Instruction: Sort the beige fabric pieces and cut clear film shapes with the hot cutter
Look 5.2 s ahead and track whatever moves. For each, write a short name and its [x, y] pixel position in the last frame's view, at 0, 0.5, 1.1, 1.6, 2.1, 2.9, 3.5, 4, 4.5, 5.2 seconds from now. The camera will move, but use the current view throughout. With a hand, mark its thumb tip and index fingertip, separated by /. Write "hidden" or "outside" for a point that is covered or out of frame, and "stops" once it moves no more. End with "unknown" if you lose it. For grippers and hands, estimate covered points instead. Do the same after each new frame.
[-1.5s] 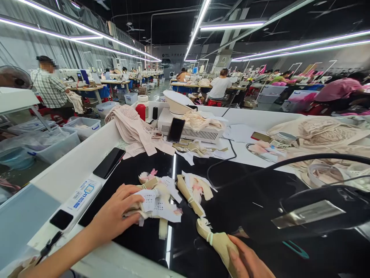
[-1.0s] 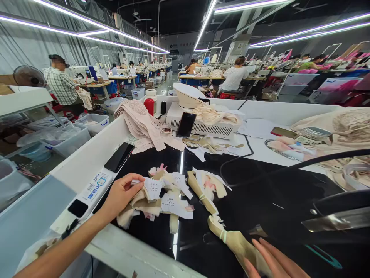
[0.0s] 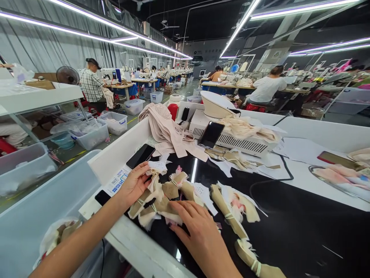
tied beige fabric bundle with paper label: [146, 192] [147, 193] [144, 189] [139, 193] [150, 190] [144, 202] [145, 198] [144, 200] [149, 201] [152, 198]
tied tan fabric bundle with paper label: [162, 210] [162, 219] [160, 219] [159, 218] [158, 218] [152, 224] [153, 224] [153, 223] [149, 222] [148, 221]
left hand: [149, 167]/[147, 164] [151, 167]/[148, 164] [147, 161]/[143, 158] [140, 182]/[146, 172] [149, 200]/[154, 184] [146, 195]/[153, 192] [149, 190]/[136, 184] [146, 184]/[138, 182] [147, 185]/[139, 183] [151, 191]/[143, 187]
right hand: [176, 215]/[171, 202] [194, 230]/[174, 223] [186, 228]/[174, 223] [187, 228]/[174, 223] [184, 225]/[168, 220] [171, 243]/[162, 232] unknown

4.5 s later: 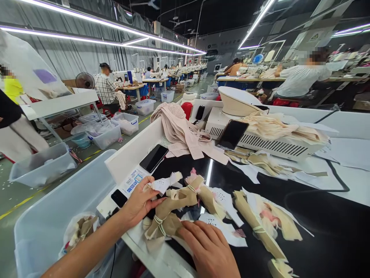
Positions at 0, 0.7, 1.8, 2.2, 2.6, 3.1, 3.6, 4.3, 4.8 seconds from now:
tied beige fabric bundle with paper label: [165, 205] [168, 202] [166, 213] [166, 218] [170, 236] [177, 242] [180, 241] [173, 254] [175, 253]
tied tan fabric bundle with paper label: [166, 228] [165, 226] [201, 239] [189, 244] [183, 251] [177, 270] [179, 263] hidden hidden
small beige and pink fabric bundle: [191, 191] [191, 191] [191, 191] [191, 191] [191, 191] [182, 195] [190, 187] [175, 207] [184, 219]
tied beige fabric bundle with white template: [212, 202] [212, 202] [212, 202] [212, 202] [212, 202] [212, 202] [212, 202] [212, 202] [197, 204]
left hand: [162, 188]/[154, 185] [167, 195]/[158, 189] [158, 221]/[163, 204] [160, 225]/[164, 208] [161, 248]/[174, 227] [159, 252]/[175, 250] [167, 252]/[177, 247] [159, 248]/[175, 242] [161, 246]/[179, 240]
right hand: [196, 232]/[178, 230] [189, 240]/[177, 232] [227, 251]/[213, 236] [217, 259]/[199, 246] [188, 250]/[179, 247] [196, 194]/[183, 180] [198, 184]/[192, 186] [188, 218]/[180, 211] [206, 221]/[198, 204]

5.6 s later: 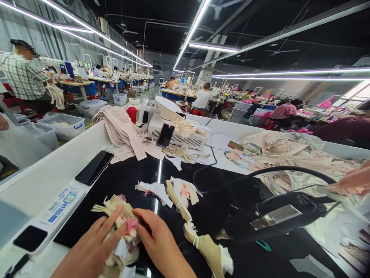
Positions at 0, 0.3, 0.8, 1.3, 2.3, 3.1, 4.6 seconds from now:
small beige and pink fabric bundle: [123, 224] [127, 223] [129, 222] [129, 222] hidden [128, 222] [131, 225]
long beige bundle with pink pieces: [180, 198] [178, 192] [176, 189] [175, 186] [168, 200] [171, 209] [181, 204]
left hand: [99, 251]/[127, 224] [98, 261]/[129, 226] [98, 264]/[130, 226] [104, 265]/[129, 226] unknown
right hand: [140, 221]/[132, 213] [181, 206]/[178, 193] [183, 193]/[178, 186] [179, 192]/[178, 182] [184, 208]/[177, 190] [183, 200]/[173, 196] [151, 201]/[151, 195]

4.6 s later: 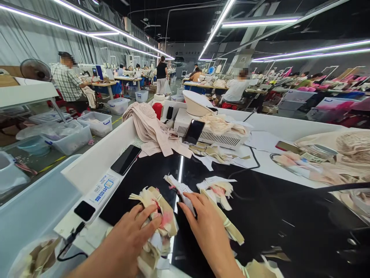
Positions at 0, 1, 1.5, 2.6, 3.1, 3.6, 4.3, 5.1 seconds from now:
tied beige fabric bundle with paper label: [151, 249] [152, 252] [151, 256] [153, 248] [153, 248] [150, 240] [137, 219] [146, 210]
tied beige fabric bundle with white template: [153, 201] [167, 202] [166, 202] [164, 200] [165, 200] [161, 200] [164, 195] [166, 196]
left hand: [124, 258]/[159, 219] [124, 257]/[164, 225] [124, 257]/[165, 224] [128, 256]/[154, 232] [130, 254]/[154, 233] [140, 243]/[151, 221] [130, 234]/[135, 205] [139, 249]/[139, 191]
right hand: [183, 201]/[182, 195] [182, 211]/[173, 204] [177, 208]/[173, 200] [176, 205]/[175, 205] [177, 207]/[178, 205] [172, 208]/[170, 203] [156, 218]/[151, 208] [166, 215]/[163, 204]

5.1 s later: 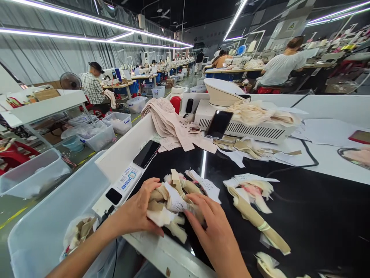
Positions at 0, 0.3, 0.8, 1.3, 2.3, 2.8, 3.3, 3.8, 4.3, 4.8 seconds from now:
tied tan fabric bundle with paper label: [171, 225] [159, 220] [156, 221] [156, 223] [159, 226] [163, 227] [169, 230] stops
left hand: [162, 237]/[160, 184] [151, 227]/[153, 190] [143, 200]/[147, 197] [144, 208]/[147, 200] [147, 224]/[153, 203] [150, 223]/[160, 192] [150, 222]/[175, 191] [154, 228]/[169, 196] [154, 228]/[165, 211] [155, 229]/[160, 210]
right hand: [188, 209]/[186, 198] [173, 225]/[168, 211] [178, 229]/[168, 222] [174, 232]/[168, 225] [228, 226]/[213, 211] [210, 235]/[196, 218] [204, 209]/[204, 192] [198, 198]/[199, 184] [191, 216]/[189, 200] [196, 220]/[192, 208]

